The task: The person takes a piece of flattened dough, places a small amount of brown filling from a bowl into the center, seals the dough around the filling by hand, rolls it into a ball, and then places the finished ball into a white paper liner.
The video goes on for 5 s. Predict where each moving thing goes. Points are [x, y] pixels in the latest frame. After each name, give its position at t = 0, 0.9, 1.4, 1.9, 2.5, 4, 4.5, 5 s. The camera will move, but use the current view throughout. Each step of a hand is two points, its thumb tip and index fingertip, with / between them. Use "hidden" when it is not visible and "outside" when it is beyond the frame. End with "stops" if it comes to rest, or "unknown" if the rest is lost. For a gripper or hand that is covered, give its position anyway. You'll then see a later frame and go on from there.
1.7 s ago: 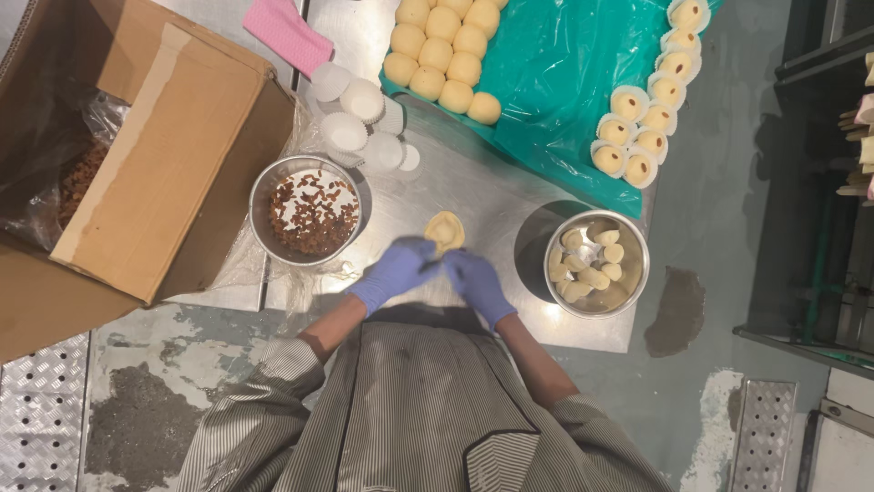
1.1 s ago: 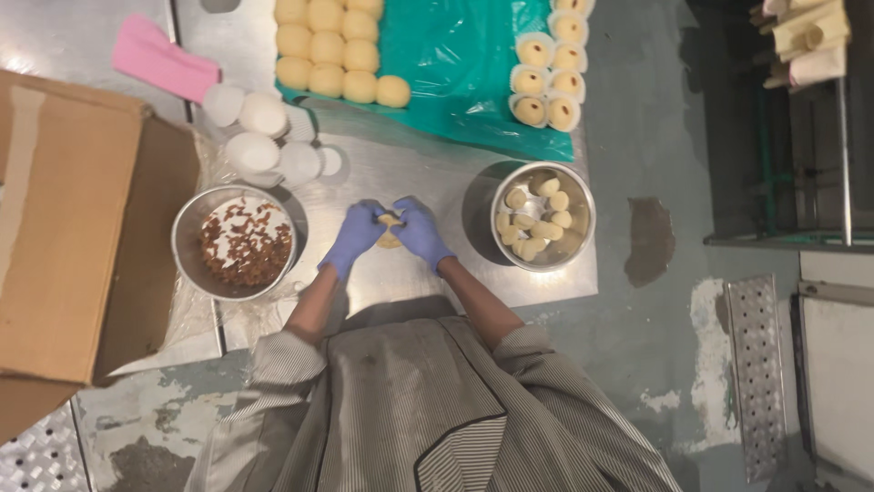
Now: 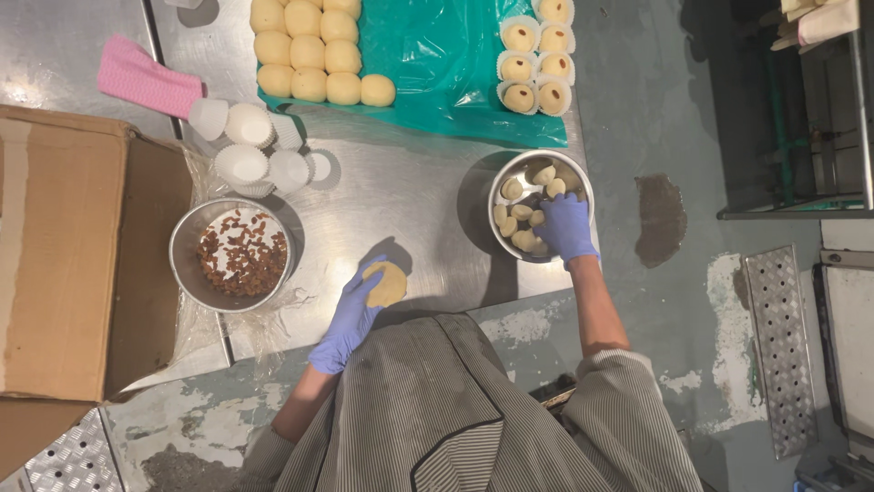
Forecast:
pale yellow dough piece: [385, 284] [375, 275] [324, 306] [215, 376] [141, 412] [164, 350] [154, 348] [154, 354]
cream-colored filling chunk: hidden [382, 277] hidden hidden [139, 410] [168, 351] [156, 349] [154, 356]
brown raisin: hidden hidden hidden hidden hidden hidden [113, 360] [160, 340]
left hand: [376, 274]/[384, 259] [360, 270]/[375, 245] [333, 308]/[325, 276] [226, 370]/[218, 340] [133, 416]/[135, 392] [140, 348]/[153, 320] [121, 347]/[137, 319] [122, 359]/[139, 324]
right hand: [537, 228]/[543, 206] [382, 300]/[380, 256] [337, 324]/[325, 302] [220, 391]/[197, 375] [204, 320]/[202, 311] [151, 342]/[132, 336] [138, 353]/[100, 355] [156, 356]/[125, 347]

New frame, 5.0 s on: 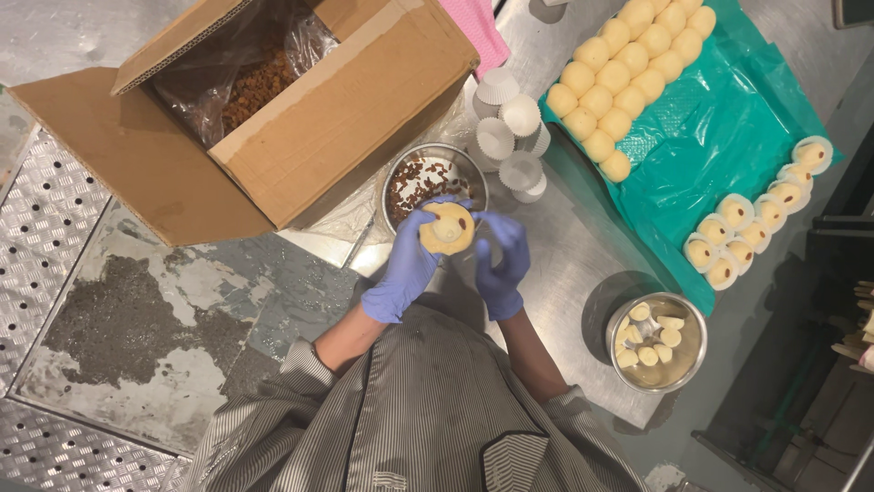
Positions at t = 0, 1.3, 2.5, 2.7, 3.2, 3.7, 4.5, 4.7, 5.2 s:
pale yellow dough piece: [447, 228] [386, 217] [427, 222] [435, 226] [444, 232] [494, 269] [527, 282] [537, 286] [545, 293]
cream-colored filling chunk: [445, 230] [387, 218] [431, 222] [439, 228] [447, 233] [497, 271] hidden hidden hidden
brown raisin: [462, 223] [400, 208] [444, 210] [453, 217] [461, 223] [515, 268] hidden hidden hidden
brown raisin: hidden [374, 208] [417, 210] [425, 216] [432, 219] [486, 257] [527, 277] [538, 283] hidden
brown raisin: hidden hidden [439, 237] [443, 243] [454, 246] [505, 289] hidden hidden hidden
left hand: [429, 215]/[451, 199] [354, 203]/[380, 189] [417, 238]/[422, 190] [423, 243]/[430, 199] [445, 229]/[451, 200] [499, 273]/[509, 243] [540, 290]/[550, 251] [551, 296]/[563, 258] [556, 303]/[573, 269]
right hand: [481, 238]/[488, 220] [434, 195]/[438, 188] [445, 243]/[449, 231] [451, 245]/[471, 210] [461, 273]/[488, 231] [473, 289]/[517, 253] [515, 311]/[551, 283] [534, 307]/[555, 296] [547, 309]/[563, 303]

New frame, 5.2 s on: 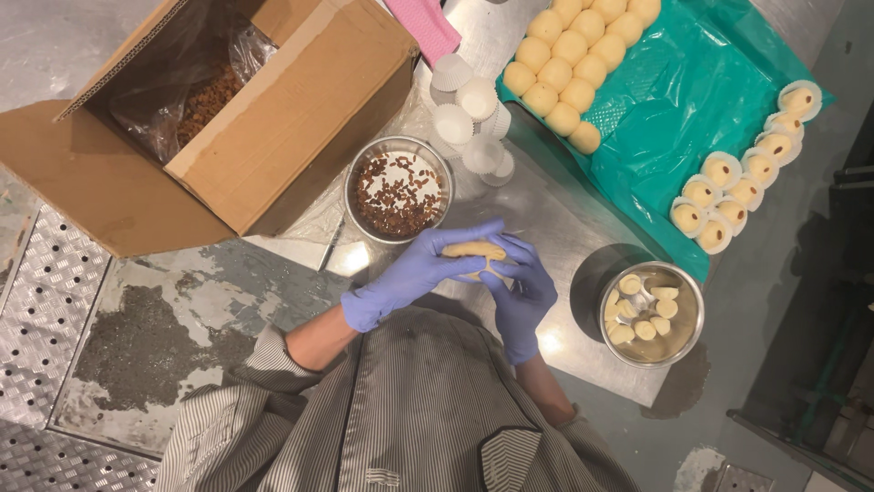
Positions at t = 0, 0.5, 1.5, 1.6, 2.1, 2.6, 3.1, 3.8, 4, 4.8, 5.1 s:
pale yellow dough piece: [474, 257] [474, 247] [482, 263] [490, 253] [480, 256] [490, 256] [492, 257] [484, 254] [486, 256] [484, 252] [481, 259]
left hand: [482, 265]/[500, 230] [475, 243]/[488, 219] [486, 258]/[506, 258] [487, 253]/[506, 230] [475, 252]/[499, 239] [474, 257]/[511, 231] [477, 256]/[517, 227] [472, 252]/[483, 240] [478, 263]/[490, 254] [473, 262]/[489, 247] [468, 269]/[486, 258]
right hand: [478, 274]/[493, 265] [478, 260]/[493, 258] [482, 278]/[505, 267] [485, 270]/[506, 265] [472, 271]/[489, 263] [479, 272]/[500, 261] [479, 269]/[497, 249] [486, 275]/[498, 262] [486, 275]/[495, 261] [485, 279]/[492, 261] [487, 291]/[489, 270]

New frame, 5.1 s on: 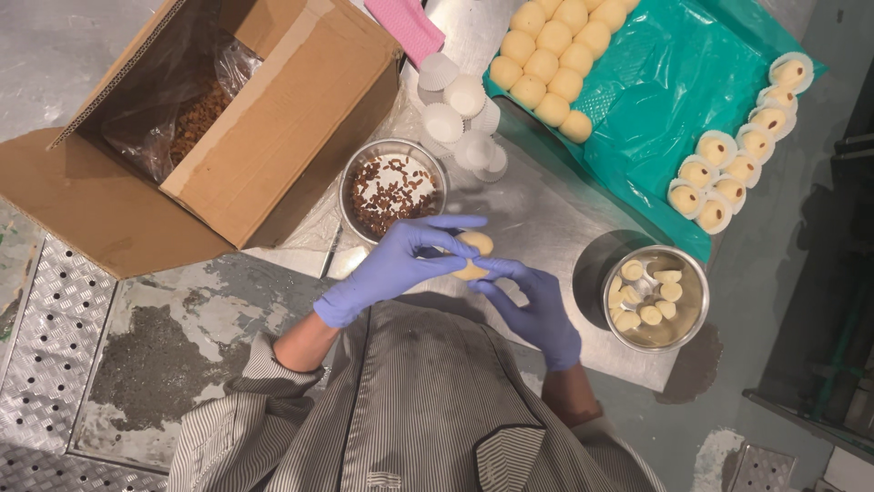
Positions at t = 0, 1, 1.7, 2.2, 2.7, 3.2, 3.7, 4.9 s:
pale yellow dough piece: [472, 254] [474, 263] [473, 266] [477, 274] [486, 255] [439, 300] hidden [409, 215]
left hand: [460, 265]/[478, 253] [471, 292]/[491, 238] [471, 292]/[491, 239] [469, 296]/[504, 252] [463, 255]/[460, 179] [428, 234]/[461, 214] [414, 219]/[465, 211] [386, 206]/[404, 197]
right hand: [481, 286]/[482, 265] [478, 291]/[479, 276] [483, 287]/[493, 270] [488, 288]/[495, 278] [487, 266]/[498, 243] [437, 307]/[440, 260] [402, 322]/[389, 276] [469, 169]/[469, 165]

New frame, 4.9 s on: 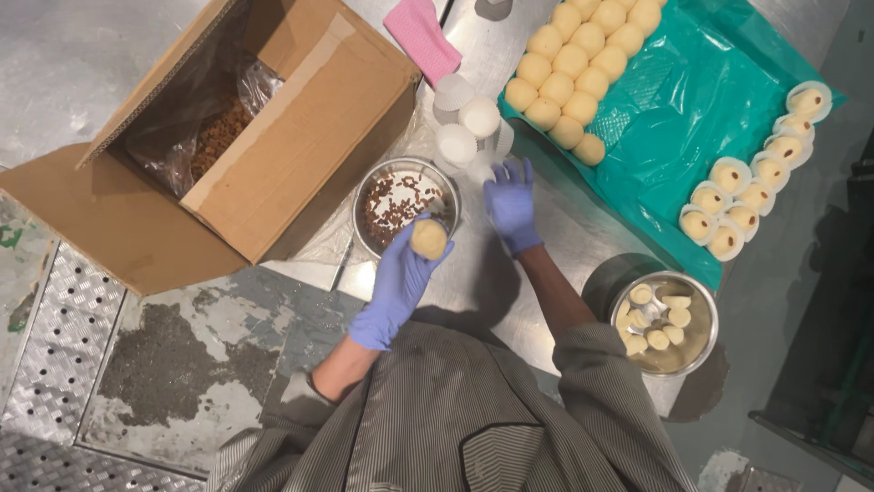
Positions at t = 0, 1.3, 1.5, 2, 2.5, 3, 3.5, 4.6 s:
pale yellow dough piece: [429, 239] [490, 249] [480, 251] [478, 255] [408, 300] [401, 261] [585, 253] [814, 152]
white paper liner: [485, 168] [488, 248] [480, 251] [478, 253] [407, 299] [402, 261] [592, 251] [811, 152]
left hand: [406, 230]/[425, 221] [461, 269]/[464, 265] [468, 256]/[465, 246] [483, 263]/[469, 248] [401, 302]/[405, 281] [392, 263]/[394, 248] [568, 243]/[573, 229] [730, 183]/[699, 160]
right hand: [488, 193]/[489, 189] [488, 252]/[497, 241] [484, 255]/[495, 240] [493, 257]/[490, 249] [423, 210]/[425, 205] [432, 213]/[436, 210] [585, 265]/[590, 257] [774, 167]/[825, 132]

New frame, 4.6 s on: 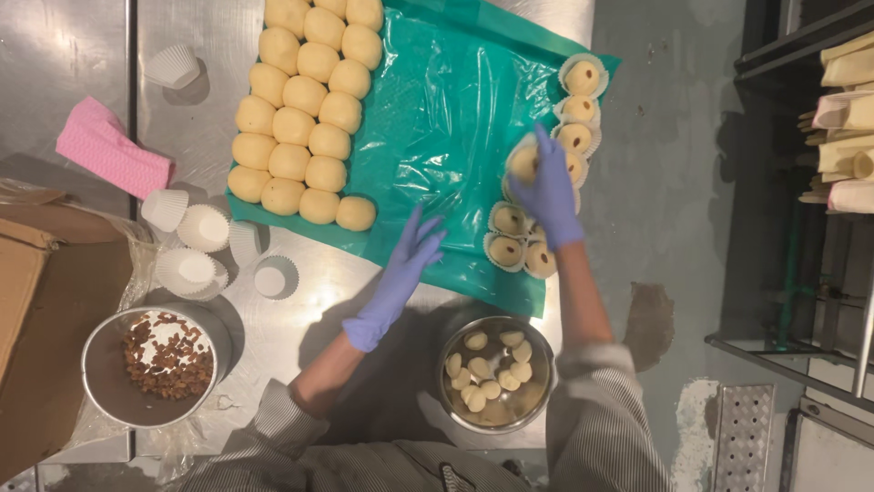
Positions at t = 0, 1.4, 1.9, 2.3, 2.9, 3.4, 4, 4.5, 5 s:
pale yellow dough piece: [526, 163] [498, 167] stops
pale yellow dough piece: [356, 213] [308, 352] [303, 349] [295, 357] [295, 352] [294, 350] [313, 333] [307, 395] [326, 403]
white paper liner: [524, 163] [499, 165] stops
cream-colored filling chunk: hidden hidden hidden hidden hidden hidden [448, 430] [448, 430] [451, 383]
left hand: [436, 242]/[417, 207] [242, 405]/[251, 382] [281, 438]/[276, 389] [264, 416]/[257, 368] [276, 417]/[259, 368] [284, 419]/[274, 382] [299, 344]/[297, 335] [273, 395]/[307, 391] [312, 411]/[326, 395]
right hand: [510, 178]/[540, 126] [284, 370]/[308, 335] [298, 414]/[294, 388] [298, 390]/[302, 359] [281, 409]/[291, 372] [284, 414]/[284, 393] [303, 349]/[304, 336] [294, 449]/[294, 437] [446, 383]/[464, 377]

